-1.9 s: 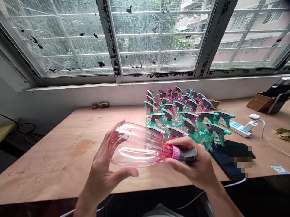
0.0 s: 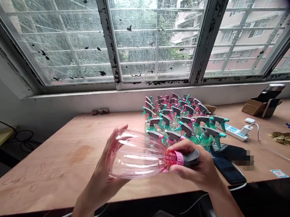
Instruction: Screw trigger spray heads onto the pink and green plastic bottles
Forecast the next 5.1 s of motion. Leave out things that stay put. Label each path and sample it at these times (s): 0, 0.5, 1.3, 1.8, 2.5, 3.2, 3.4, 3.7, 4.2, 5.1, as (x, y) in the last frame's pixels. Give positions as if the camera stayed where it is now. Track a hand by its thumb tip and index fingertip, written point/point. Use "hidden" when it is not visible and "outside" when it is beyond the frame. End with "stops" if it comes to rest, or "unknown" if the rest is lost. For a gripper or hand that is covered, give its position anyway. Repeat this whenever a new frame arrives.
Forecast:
left hand: (135, 169)/(116, 130) (136, 172)/(116, 133) (141, 186)/(112, 131) (141, 189)/(110, 130) (137, 178)/(115, 131) (133, 174)/(109, 137) (136, 187)/(112, 130) (133, 186)/(118, 131) (135, 183)/(133, 141) (138, 178)/(122, 131)

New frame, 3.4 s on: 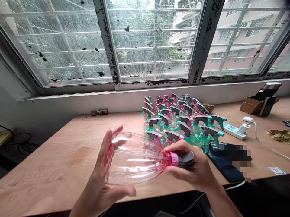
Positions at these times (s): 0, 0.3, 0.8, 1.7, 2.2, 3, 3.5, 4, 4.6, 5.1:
left hand: (135, 188)/(110, 131) (132, 187)/(116, 132) (134, 184)/(132, 141) (137, 179)/(120, 132) (138, 186)/(112, 131) (131, 173)/(110, 134) (134, 176)/(112, 138) (128, 170)/(107, 137) (135, 175)/(110, 133) (137, 185)/(113, 131)
right hand: (163, 172)/(166, 155) (164, 172)/(168, 156) (167, 173)/(171, 154) (165, 174)/(168, 156) (164, 171)/(168, 154) (166, 166)/(169, 153) (169, 167)/(171, 152) (164, 168)/(167, 154) (163, 164)/(167, 152) (161, 168)/(165, 154)

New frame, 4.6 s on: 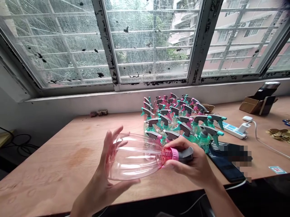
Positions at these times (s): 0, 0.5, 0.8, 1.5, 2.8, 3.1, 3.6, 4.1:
left hand: (134, 176)/(110, 134) (136, 185)/(113, 132) (132, 172)/(106, 137) (138, 179)/(115, 132) (137, 180)/(107, 132) (131, 174)/(107, 141) (134, 170)/(112, 134) (135, 173)/(113, 133)
right hand: (163, 164)/(167, 153) (161, 168)/(165, 154) (160, 166)/(165, 154) (163, 165)/(167, 152) (162, 164)/(166, 153) (164, 163)/(167, 152) (164, 161)/(168, 151) (164, 158)/(167, 151)

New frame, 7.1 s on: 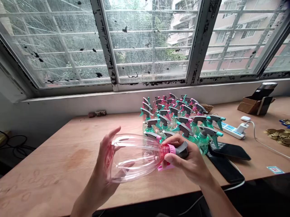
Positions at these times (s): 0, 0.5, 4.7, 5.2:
clear pink bottle with trigger spray head: (140, 157) (141, 155) (144, 161) (142, 163)
left hand: (128, 166)/(107, 136) (130, 169)/(111, 136) (145, 186)/(112, 137) (143, 189)/(109, 139)
right hand: (164, 159)/(164, 149) (164, 155)/(165, 146) (171, 170)/(176, 153) (170, 166)/(174, 151)

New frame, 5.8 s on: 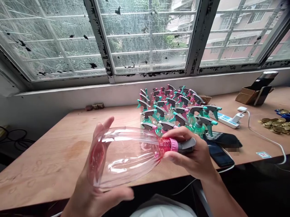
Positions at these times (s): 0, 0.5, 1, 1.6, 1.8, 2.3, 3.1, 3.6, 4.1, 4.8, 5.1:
clear pink bottle with trigger spray head: (133, 155) (137, 154) (134, 160) (136, 159) (142, 155) (135, 154) (136, 150) (134, 150) (133, 149) (137, 146) (137, 146)
left hand: (135, 185)/(101, 128) (135, 182)/(103, 127) (139, 201)/(88, 142) (141, 193)/(98, 128) (130, 168)/(100, 138) (128, 173)/(99, 128) (128, 166)/(101, 124) (133, 170)/(100, 123) unknown
right hand: (160, 157)/(163, 142) (163, 150)/(166, 138) (166, 151)/(166, 139) (165, 151)/(167, 139) (173, 149)/(171, 137) (161, 153)/(162, 143) (161, 157)/(164, 141) (158, 160)/(162, 142) (159, 155)/(164, 140) (161, 152)/(165, 139) (163, 149)/(166, 138)

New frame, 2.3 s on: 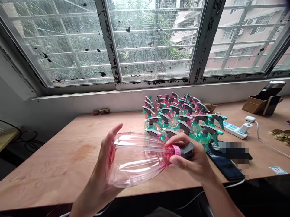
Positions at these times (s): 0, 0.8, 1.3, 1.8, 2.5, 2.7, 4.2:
clear pink bottle with trigger spray head: (142, 159) (143, 155) (141, 154) (141, 153) (144, 151) (145, 151) (147, 156)
left hand: (135, 177)/(112, 132) (135, 171)/(112, 129) (140, 174)/(112, 127) unknown
right hand: (168, 159)/(168, 150) (168, 164)/(170, 148) (165, 166)/(168, 149) (166, 161)/(170, 146) (168, 158)/(171, 145) (169, 155)/(172, 145) (171, 154)/(171, 145)

